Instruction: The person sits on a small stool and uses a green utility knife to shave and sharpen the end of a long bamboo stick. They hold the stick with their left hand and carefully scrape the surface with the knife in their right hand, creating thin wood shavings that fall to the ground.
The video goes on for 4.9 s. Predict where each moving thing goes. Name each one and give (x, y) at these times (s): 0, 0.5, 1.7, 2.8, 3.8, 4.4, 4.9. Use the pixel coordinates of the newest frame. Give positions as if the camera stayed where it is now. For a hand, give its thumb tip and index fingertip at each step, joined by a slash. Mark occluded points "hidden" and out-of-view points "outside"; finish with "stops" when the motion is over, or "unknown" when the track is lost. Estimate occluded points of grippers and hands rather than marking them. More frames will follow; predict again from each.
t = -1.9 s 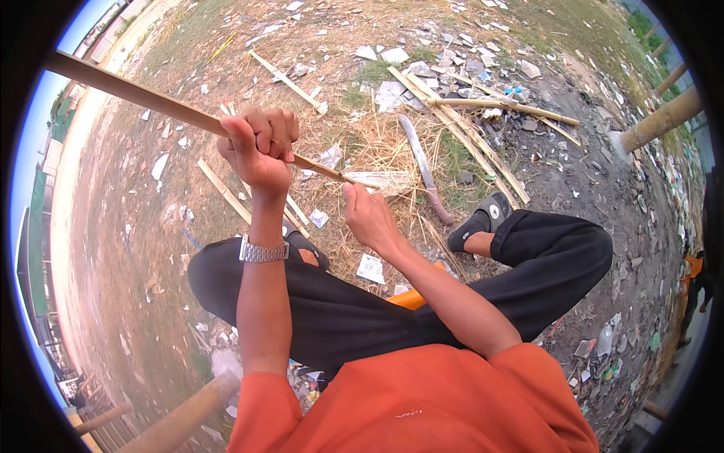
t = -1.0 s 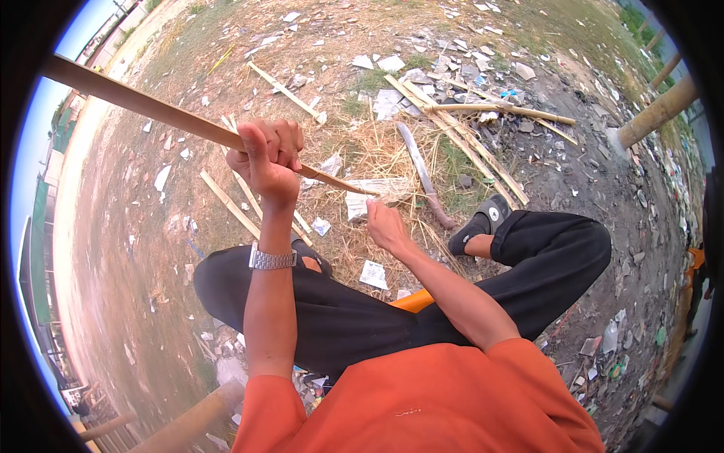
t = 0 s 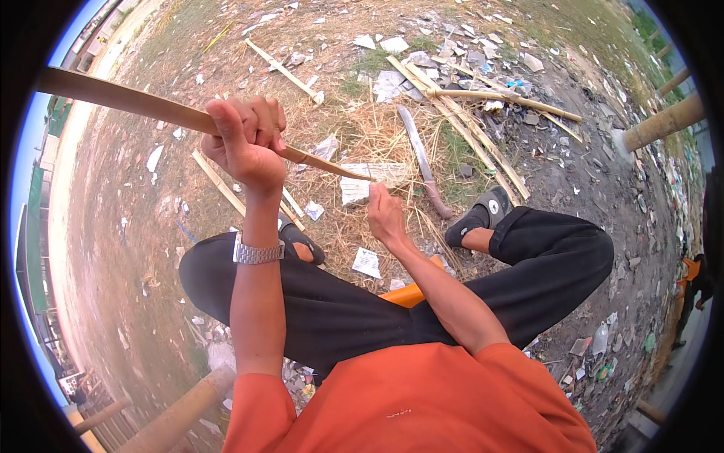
green utility knife: (371, 185) (339, 186) (358, 186) (386, 195) (385, 198) (373, 189) (374, 192)
right hand: (374, 187)/(375, 199) (339, 187)/(344, 202) (356, 186)/(360, 202) (386, 194)/(392, 203) (385, 195)/(388, 206) (377, 191)/(380, 199) (376, 194)/(378, 203)

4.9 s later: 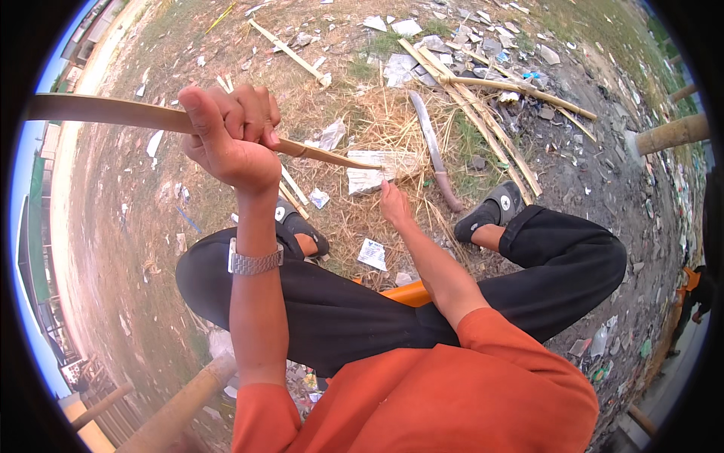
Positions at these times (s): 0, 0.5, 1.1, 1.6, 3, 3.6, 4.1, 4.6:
long bamboo stick: (179, 121) (178, 131) (186, 136) (199, 140) (186, 131) (179, 140) (150, 130) (182, 110)
green utility knife: (384, 181) (349, 142) (337, 186) (367, 196) (347, 174) (343, 179) (350, 176) (356, 173)
left hand: (175, 102)/(229, 136) (186, 100)/(230, 141) (229, 105)/(249, 156) (251, 109)/(252, 157) (247, 101)/(249, 146) (226, 109)/(233, 154) (207, 101)/(218, 143) (228, 84)/(236, 131)
right hand: (386, 183)/(387, 192) (358, 134)/(362, 151) (343, 190)/(349, 208) (367, 196)/(370, 212) (352, 179)/(346, 192) (346, 181)/(346, 201) (382, 201)/(385, 212) (360, 179)/(358, 203)

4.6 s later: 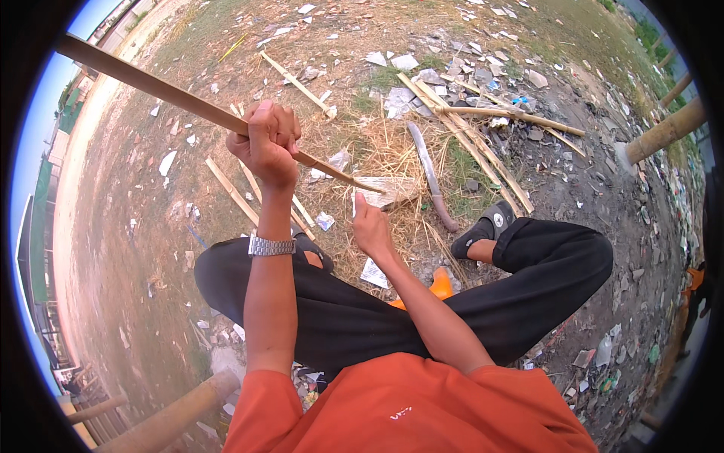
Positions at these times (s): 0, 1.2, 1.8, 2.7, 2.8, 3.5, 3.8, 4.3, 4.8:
long bamboo stick: (224, 119) (249, 96) (237, 118) (236, 105) (235, 105) (238, 121) (229, 120) (238, 120) (254, 106)
green utility knife: (358, 191) (382, 186) (376, 195) (376, 180) (369, 178) (353, 193) (343, 189) (385, 216) (365, 188)
left hand: (261, 103)/(265, 141) (285, 84)/(285, 97) (259, 93)/(277, 133) (235, 118)/(297, 126) (229, 119)/(302, 118) (231, 133)/(296, 154) (231, 131)/(286, 156) (240, 131)/(295, 156) (248, 122)/(301, 153)
right hand: (361, 196)/(359, 219) (387, 187)/(373, 213) (382, 181)/(378, 216) (381, 179)/(378, 215) (372, 175)/(371, 214) (353, 193)/(353, 222) (346, 193)/(347, 218) (382, 202)/(381, 231) (367, 190)/(365, 218)

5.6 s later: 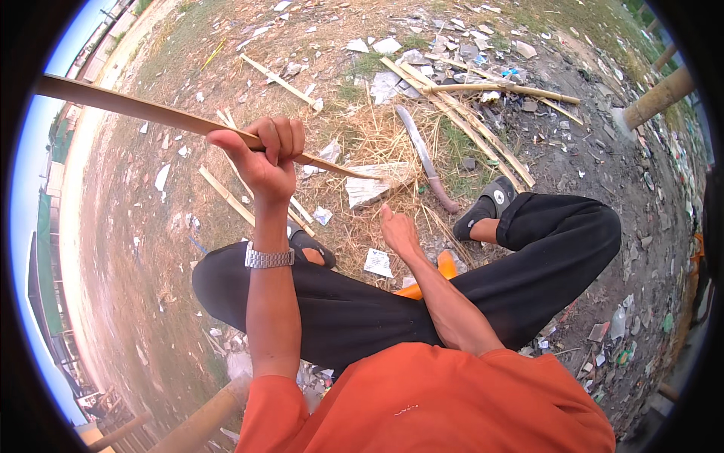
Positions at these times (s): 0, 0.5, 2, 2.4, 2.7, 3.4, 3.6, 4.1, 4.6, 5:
long bamboo stick: (206, 128) (205, 133) (206, 118) (205, 117) (203, 120) (199, 125) (204, 126) (197, 136) (190, 134) (201, 125)
green utility knife: (384, 205) (346, 180) (374, 190) (354, 181) (347, 179) (341, 173) (356, 179) (346, 170) (396, 217) (339, 174)
left hand: (206, 141)/(266, 158) (200, 149)/(262, 164) (207, 126)/(259, 143) (205, 131)/(261, 147) (200, 132)/(258, 145) (198, 134)/(254, 147) (203, 137)/(260, 151) (198, 147)/(257, 158) (199, 152)/(253, 163) (204, 138)/(257, 151)
right hand: (377, 195)/(381, 221) (350, 184)/(355, 209) (367, 182)/(370, 212) (352, 179)/(358, 212) (346, 179)/(351, 214) (347, 176)/(351, 208) (356, 180)/(360, 210) (346, 174)/(349, 202) (387, 200)/(391, 222) (344, 179)/(350, 208)

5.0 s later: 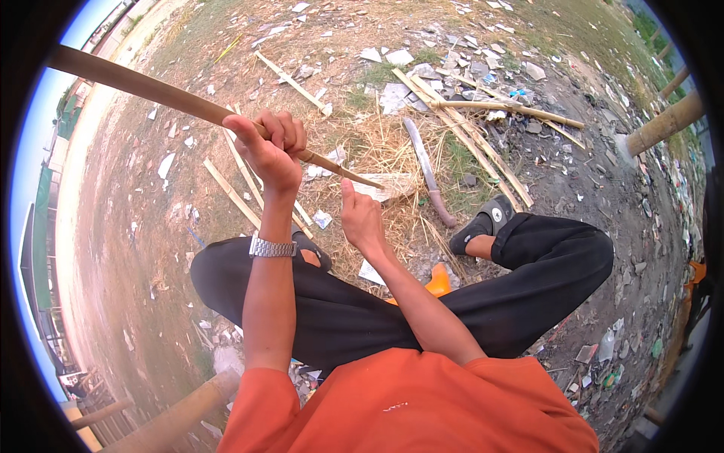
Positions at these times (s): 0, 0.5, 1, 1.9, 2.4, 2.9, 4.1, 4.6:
long bamboo stick: (217, 116) (228, 107) (229, 109) (233, 118) (213, 131) (212, 118) (234, 113) (217, 111)
green utility knife: (344, 179) (359, 186) (360, 186) (362, 181) (351, 187) (354, 177) (384, 190) (391, 190)
left hand: (219, 128)/(268, 147) (225, 120)/(280, 145) (224, 122)/(277, 145) (238, 128)/(287, 151) (222, 138)/(269, 160) (223, 127)/(271, 150) (223, 131)/(282, 149) (206, 129)/(265, 145)
right hand: (348, 184)/(351, 213) (359, 185)/(361, 215) (363, 191)/(362, 221) (364, 187)/(363, 215) (359, 194)/(363, 216) (358, 179)/(360, 206) (384, 190)/(392, 207) (389, 183)/(388, 204)

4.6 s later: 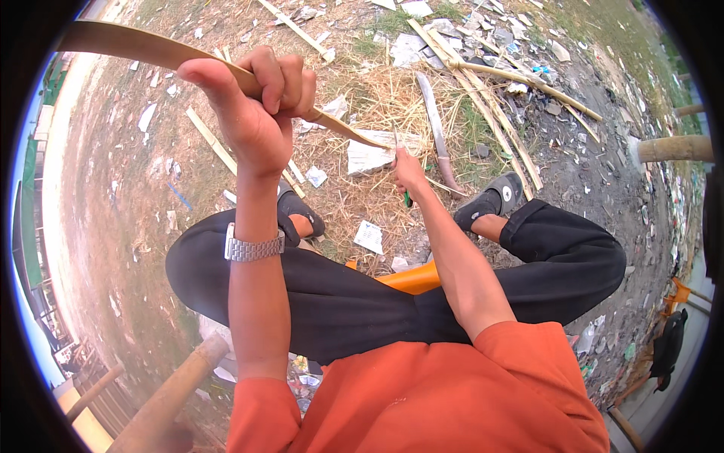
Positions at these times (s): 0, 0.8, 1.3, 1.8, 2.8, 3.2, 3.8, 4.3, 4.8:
long bamboo stick: (185, 55) (182, 78) (180, 70) (185, 86) (193, 70) (175, 75) (179, 76) (177, 83) (185, 81)
green utility knife: (399, 153) (371, 160) (372, 154) (400, 174) (383, 153) (393, 159) (345, 144) (359, 158) (363, 158)
left hand: (165, 85)/(259, 102) (178, 102)/(263, 121) (176, 101)/(259, 118) (179, 107)/(260, 123) (172, 94)/(258, 111) (163, 93)/(250, 107) (172, 93)/(250, 106) (178, 101)/(257, 112) (184, 104)/(265, 119)
right hand: (398, 145)/(395, 167) (370, 168)/(371, 180) (377, 163)/(376, 176) (399, 178)/(404, 190) (385, 157)/(392, 168) (396, 158)/(401, 172) (351, 149)/(349, 174) (360, 164)/(357, 183) (364, 158)/(361, 183)

